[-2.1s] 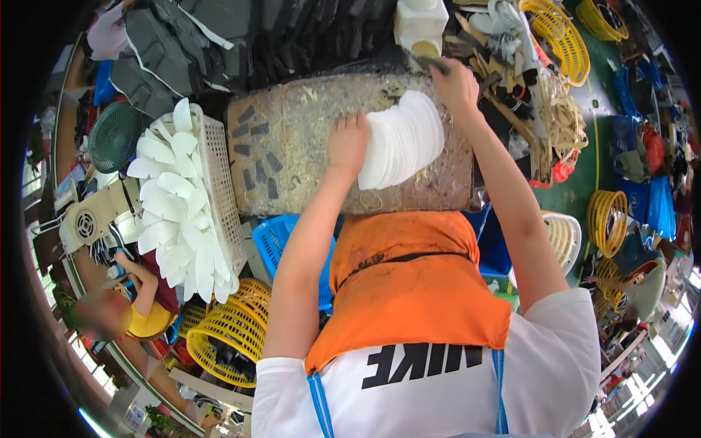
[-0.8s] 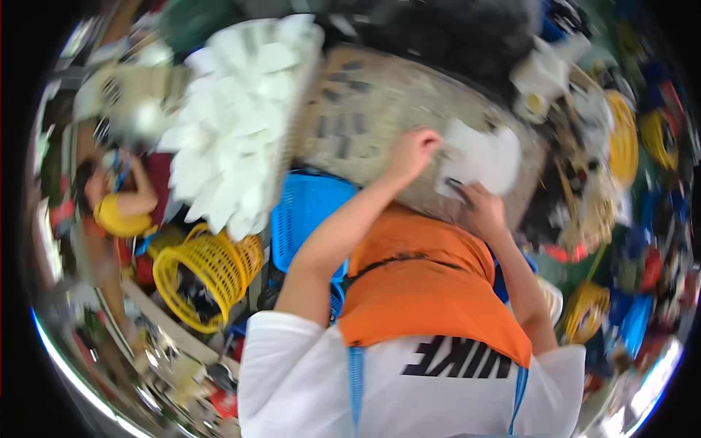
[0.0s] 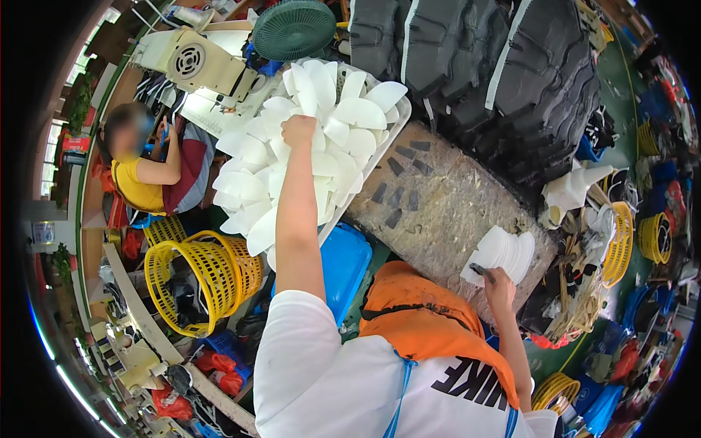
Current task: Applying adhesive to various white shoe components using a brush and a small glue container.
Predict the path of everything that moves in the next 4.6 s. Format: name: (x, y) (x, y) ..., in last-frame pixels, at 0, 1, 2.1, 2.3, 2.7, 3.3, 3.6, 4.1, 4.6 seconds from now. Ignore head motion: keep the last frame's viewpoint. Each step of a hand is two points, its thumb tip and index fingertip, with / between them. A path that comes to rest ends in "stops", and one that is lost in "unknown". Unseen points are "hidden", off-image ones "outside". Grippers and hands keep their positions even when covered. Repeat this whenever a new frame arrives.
dark flat glue brush: (481, 272) (497, 238) (562, 222) (541, 241) (477, 278) (493, 273) stops
white curved shoe piece: (482, 258) (482, 258) (486, 261) (493, 240) (480, 244) (485, 250) (483, 248) (498, 245) (385, 90)
left hand: (309, 122)/(303, 120) (424, 226)/(417, 219) (481, 248)/(485, 245) (473, 261)/(476, 260) (461, 264)/(462, 261) (432, 216)/(429, 189) (474, 250)/(486, 233) (486, 239)/(485, 240) (368, 116)/(366, 108)
right hand: (488, 277)/(488, 272) (498, 245)/(502, 248) (562, 225)/(565, 222) (538, 245)/(537, 240) (488, 272)/(485, 267) (495, 276)/(498, 275) (493, 279)/(494, 277) (494, 281)/(496, 276) (498, 276)/(499, 274)

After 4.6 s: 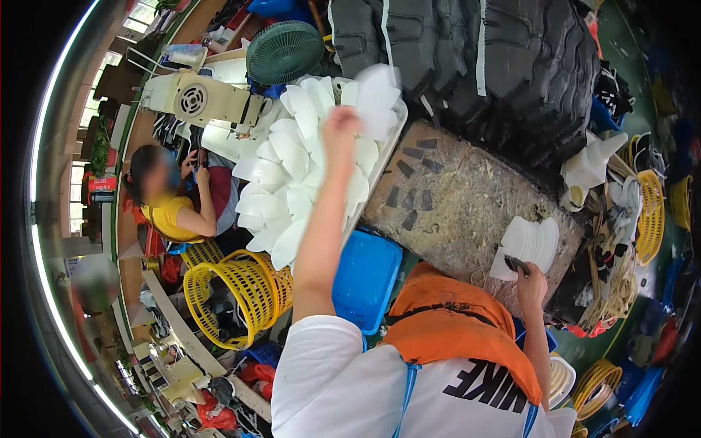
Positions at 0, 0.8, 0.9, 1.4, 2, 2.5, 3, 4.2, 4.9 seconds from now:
dark flat glue brush: (516, 265) (523, 245) (523, 224) (565, 227) (579, 199) (543, 239) (523, 272) (524, 219) (577, 193)
white curved shoe piece: hidden hidden hidden hidden hidden hidden hidden (509, 250) (524, 245)
left hand: (363, 125)/(360, 118) (405, 118)/(399, 101) (465, 165)/(471, 150) (505, 231)/(516, 216) (506, 228)/(516, 215) (494, 262)/(497, 263) (493, 262)/(497, 261) (419, 201)/(419, 191) (514, 235)/(517, 232)
right hand: (522, 268)/(524, 266) (524, 246)/(528, 247) (527, 232)/(527, 228) (563, 231)/(563, 228) (581, 206)/(582, 202) (549, 241)/(548, 242) (523, 281)/(525, 275) (529, 229)/(527, 223) (579, 202)/(581, 198)

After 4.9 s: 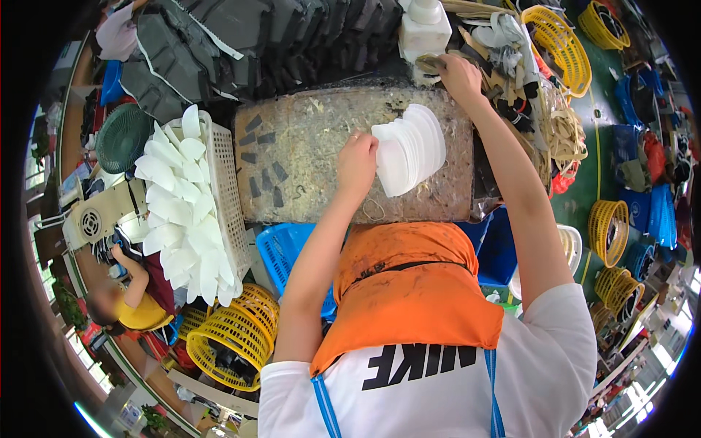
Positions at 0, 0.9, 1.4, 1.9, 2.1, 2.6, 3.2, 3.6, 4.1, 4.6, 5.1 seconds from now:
dark flat glue brush: (432, 64) (421, 178) (413, 183) (412, 179) (415, 177) (409, 173) (411, 172) (412, 171) (398, 133) (410, 176) (433, 64)
white curved shoe piece: (389, 151) (389, 152) (329, 126) (203, 273) hidden hidden hidden hidden hidden hidden hidden
white curved shoe piece: hidden hidden (393, 159) (393, 159) (393, 159) (393, 159) (393, 159) (393, 159) (393, 159) (393, 159) (389, 173)
left hand: (372, 148)/(373, 143) (384, 195)/(384, 180) (319, 159)/(315, 156) (214, 275)/(207, 275) (242, 279)/(227, 277) (345, 177)/(313, 158) (342, 193)/(345, 186) (346, 179)/(344, 169) (335, 202)/(329, 190) (378, 150)/(373, 122) (368, 168)/(370, 165)
right hand: (439, 70)/(440, 65) (428, 182)/(425, 175) (426, 189)/(422, 182) (419, 178)/(421, 174) (420, 176)/(424, 171) (409, 174)/(417, 165) (411, 171)/(418, 164) (412, 170)/(422, 161) (404, 132)/(405, 125) (422, 169)/(416, 165) (442, 68)/(442, 65)

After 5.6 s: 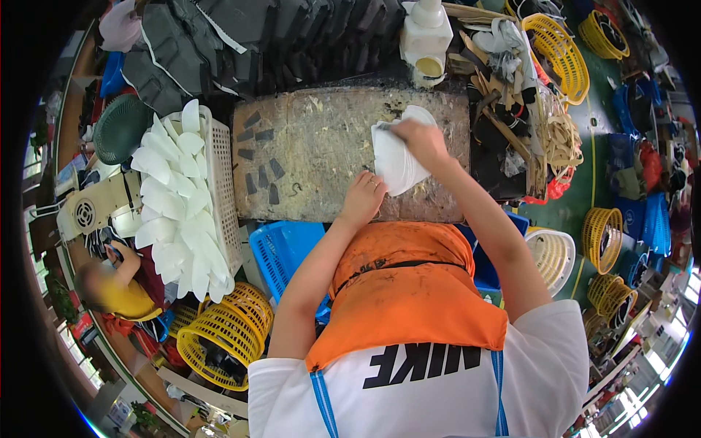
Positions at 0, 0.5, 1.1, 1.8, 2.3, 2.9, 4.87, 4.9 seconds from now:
dark flat glue brush: (389, 128) (414, 139) (408, 178) (398, 176) (429, 103) (413, 173) (444, 80) (434, 98)
white curved shoe piece: (389, 157) (390, 150) (195, 149) hidden hidden hidden hidden hidden
white curved shoe piece: hidden hidden (391, 154) (391, 154) (380, 154) (356, 128) hidden hidden
left hand: (382, 194)/(384, 190) (382, 184)/(383, 180) (192, 187)/(190, 185) (372, 140)/(374, 118) (372, 186)/(375, 179) (336, 161)/(332, 155) (380, 181)/(383, 178) (384, 187)/(387, 185)
right hand: (396, 144)/(398, 140) (419, 148)/(417, 141) (414, 181)/(413, 176) (411, 172)/(403, 165) (425, 113)/(427, 110) (426, 179)/(422, 174) (435, 91)/(438, 88) (428, 104)/(432, 105)

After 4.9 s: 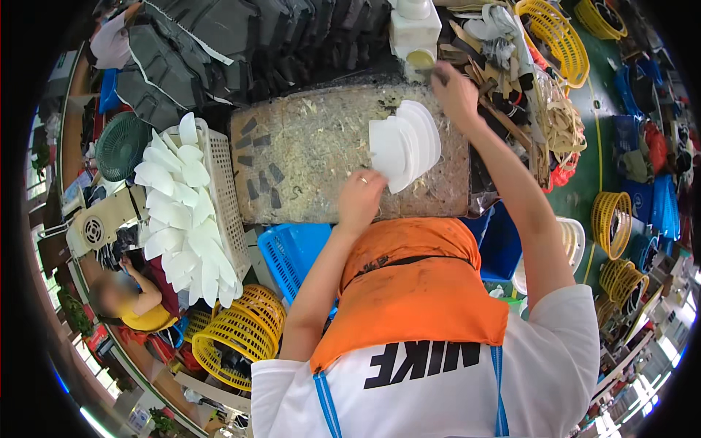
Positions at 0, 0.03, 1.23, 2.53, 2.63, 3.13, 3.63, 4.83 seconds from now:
dark flat glue brush: (436, 72) (428, 91) (415, 161) (443, 67) (441, 93) (412, 135) (411, 174) (398, 186)
white curved shoe piece: (387, 152) (386, 154) (177, 253) hidden hidden hidden hidden hidden
white curved shoe piece: hidden hidden (394, 155) (390, 137) (391, 145) (392, 148) (309, 123) hidden
left hand: (377, 179)/(380, 177) (382, 185)/(385, 183) (181, 235)/(175, 231) (374, 168)/(376, 160) (379, 181)/(382, 174) (385, 189)/(387, 183) (292, 158)/(289, 155) (378, 140)/(384, 122)
right hand: (428, 84)/(431, 81) (421, 98)/(426, 99) (420, 163)/(422, 158) (447, 76)/(447, 69) (439, 100)/(435, 98) (419, 144)/(416, 141) (420, 180)/(416, 170) (416, 178)/(403, 172)

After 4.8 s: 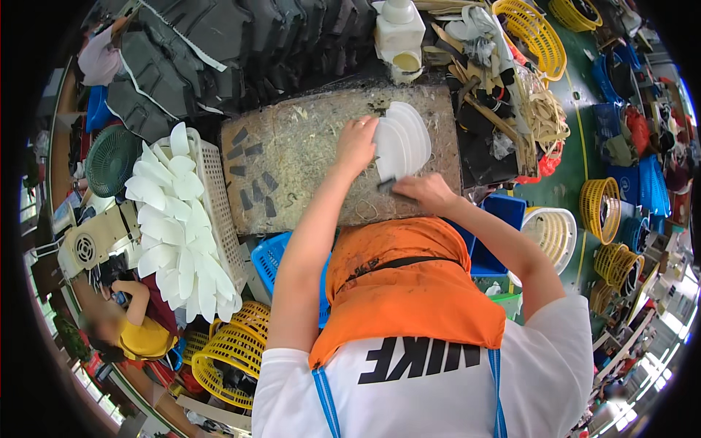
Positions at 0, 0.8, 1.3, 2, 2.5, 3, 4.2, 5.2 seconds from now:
dark flat glue brush: (392, 186) (392, 131) (414, 144) (415, 142) (401, 184) (426, 74) (419, 157) (431, 104)
white curved shoe piece: (389, 150) (384, 156) (376, 139) hidden hidden hidden hidden hidden
white curved shoe piece: hidden hidden hidden (395, 149) (395, 149) (392, 140) (167, 221) hidden
left hand: (369, 142)/(375, 124) (383, 196)/(387, 191) (350, 168)/(349, 164) (154, 261)/(150, 280) (381, 142)/(382, 118) (385, 175)/(391, 168) (155, 244)/(156, 242) (391, 127)/(394, 115)
right hand: (409, 176)/(396, 171) (397, 130)/(396, 127) (422, 144)/(425, 142) (418, 136)/(429, 133) (417, 180)/(409, 174) (420, 80)/(423, 78) (424, 157)/(428, 154) (433, 116)/(429, 109)

